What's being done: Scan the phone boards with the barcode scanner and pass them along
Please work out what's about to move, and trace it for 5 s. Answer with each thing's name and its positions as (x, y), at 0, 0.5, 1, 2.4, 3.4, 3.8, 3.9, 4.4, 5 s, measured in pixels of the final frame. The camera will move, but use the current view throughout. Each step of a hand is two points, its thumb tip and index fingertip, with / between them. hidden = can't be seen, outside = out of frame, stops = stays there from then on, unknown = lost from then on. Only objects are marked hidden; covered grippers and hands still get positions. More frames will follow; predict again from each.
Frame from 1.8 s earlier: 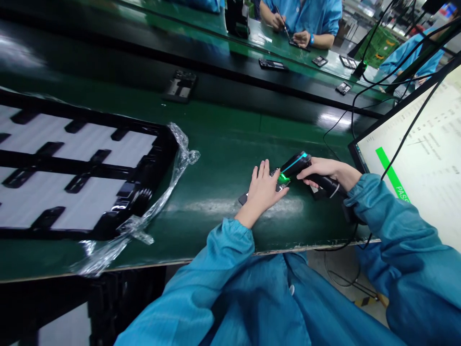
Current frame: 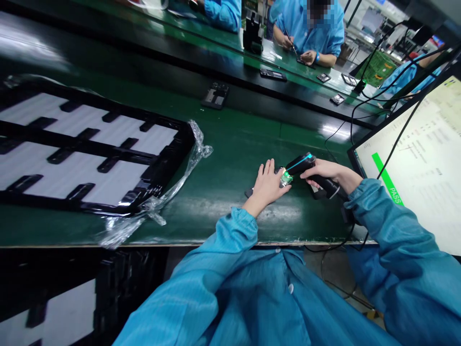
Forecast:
black barcode scanner: (303, 165) (304, 164) (304, 164) (313, 170) (297, 168) (290, 169) (291, 168) (290, 169) (300, 161)
open-backed black phone: (269, 186) (269, 186) (269, 186) (266, 195) (280, 191) (280, 191) (280, 191) (280, 191) (286, 191)
silver phone battery: hidden hidden hidden hidden hidden outside (190, 107) (268, 147) (292, 188)
left hand: (290, 186)/(284, 169) (290, 187)/(284, 170) (290, 186)/(284, 169) (277, 196)/(289, 174) unknown
right hand: (301, 179)/(308, 180) (302, 179)/(311, 180) (303, 178)/(311, 179) (311, 187)/(311, 188) (289, 169)/(283, 167) (287, 177)/(282, 172) (286, 179)/(281, 172) (286, 180)/(283, 174) (297, 169)/(292, 165)

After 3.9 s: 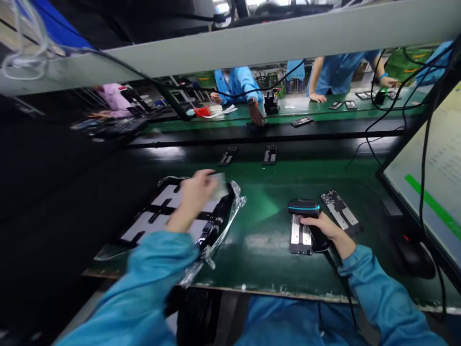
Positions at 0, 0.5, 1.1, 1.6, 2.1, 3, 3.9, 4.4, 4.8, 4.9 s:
black barcode scanner: (305, 210) (304, 211) (314, 200) (335, 213) (337, 218) (309, 239) (297, 239) (296, 230) (302, 234) (304, 234)
open-backed black phone: (301, 234) (301, 234) (304, 236) (305, 179) (319, 161) stops
open-backed black phone: (270, 154) (270, 154) (270, 154) (270, 154) (279, 157) hidden (284, 213) (282, 216) stops
silver phone battery: (219, 185) (275, 198) (305, 234) (306, 180) (320, 164) stops
left hand: (212, 185)/(212, 179) (269, 191)/(268, 185) (298, 235)/(297, 219) (304, 174)/(298, 165) (286, 150)/(282, 154) unknown
right hand: (300, 223)/(297, 215) (300, 223)/(299, 217) (311, 210)/(307, 205) (328, 217)/(324, 212) (328, 226)/(323, 234) (291, 257)/(299, 255) (290, 253)/(289, 241) (283, 242)/(288, 239) (287, 246)/(294, 253) (288, 248)/(295, 254)

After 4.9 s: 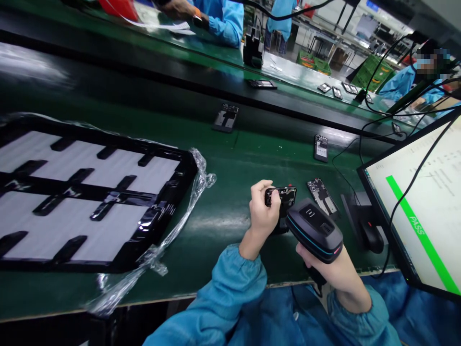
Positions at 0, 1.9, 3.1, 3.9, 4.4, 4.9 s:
black barcode scanner: (315, 231) (317, 213) (295, 197) (294, 197) (291, 200) (292, 203)
open-backed black phone: (280, 207) (282, 222) (277, 229) stops
black plastic tray with white liners: (83, 195) (83, 195) (58, 205) outside outside hidden
left hand: (275, 193)/(269, 183) (282, 207)/(271, 184) (94, 190)/(101, 185) (69, 305)/(58, 289) unknown
right hand: (297, 247)/(302, 251) (302, 226)/(305, 214) (288, 205)/(282, 200) (288, 205)/(281, 200) (287, 211)/(280, 205) (289, 217)/(284, 210)

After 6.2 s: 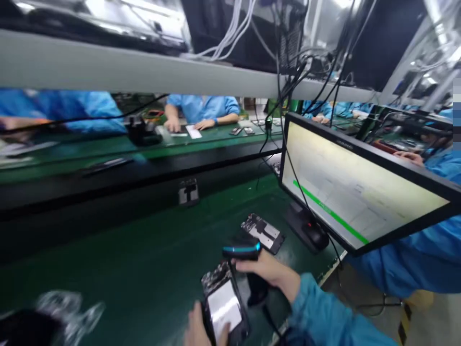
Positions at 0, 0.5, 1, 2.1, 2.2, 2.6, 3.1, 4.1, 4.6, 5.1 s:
black barcode scanner: (242, 252) (259, 237) hidden (222, 277) (218, 283) (221, 285) (219, 284) (205, 281) (223, 274) (194, 316)
open-backed black phone: (224, 304) (228, 193) (231, 182) stops
open-backed black phone: (189, 191) (189, 191) (190, 193) (184, 256) (177, 262) (196, 266) (208, 261) (201, 263) (201, 264) (206, 255)
silver phone battery: (224, 307) (229, 193) (232, 184) stops
left hand: (222, 314)/(195, 290) (222, 192)/(205, 185) (193, 180)/(194, 186) (134, 261)/(150, 240) (133, 257)/(159, 239) (162, 251)/(177, 245) (183, 248)/(176, 247) (173, 258)/(153, 256) (175, 258)/(150, 258) (185, 254)/(162, 251)
right hand: (231, 270)/(229, 259) (253, 251)/(247, 245) unknown

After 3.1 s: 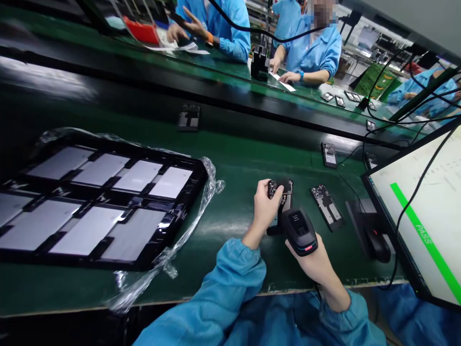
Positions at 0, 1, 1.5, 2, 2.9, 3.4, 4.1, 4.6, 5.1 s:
black barcode scanner: (300, 232) (312, 228) (323, 231) (296, 245) (314, 222) (294, 198) (295, 211) (296, 209) (305, 196)
open-backed black phone: (280, 205) (282, 205) (284, 206) (288, 202) (276, 222) stops
silver phone battery: hidden hidden hidden hidden hidden hidden (193, 169) (260, 192) (296, 234)
left hand: (281, 187)/(274, 183) (279, 192)/(267, 182) (281, 193)/(267, 182) (285, 194)/(268, 180) (285, 200)/(279, 190) (112, 179)/(104, 169) (191, 153)/(184, 145) (249, 175)/(246, 169) (287, 222)/(287, 213)
right hand: (288, 243)/(293, 238) (294, 242)/(298, 245) (303, 247)/(310, 259) (287, 264)/(285, 254) (301, 232)/(296, 220) (291, 205)/(285, 200) (290, 224)/(282, 216) (292, 225)/(286, 217) (301, 201)/(294, 196)

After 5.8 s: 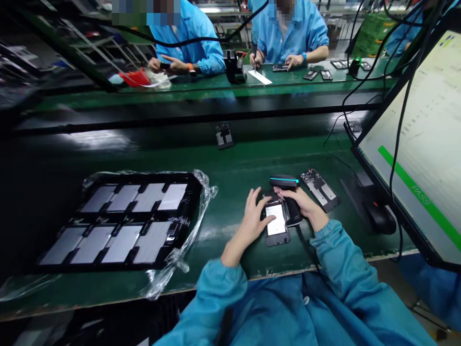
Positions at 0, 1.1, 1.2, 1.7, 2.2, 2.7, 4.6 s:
black barcode scanner: (285, 184) (305, 196) (305, 199) (287, 208) (271, 201) (300, 229) hidden
open-backed black phone: (275, 221) (289, 123) stops
open-backed black phone: (224, 136) (222, 135) (221, 135) (237, 175) (251, 186) (254, 195) (240, 198)
silver phone battery: (275, 219) (290, 124) stops
right hand: (282, 195)/(278, 189) (299, 204)/(293, 204) (294, 209)/(290, 214) (268, 225)/(274, 226) (265, 220)/(267, 207) (285, 240)/(294, 231) unknown

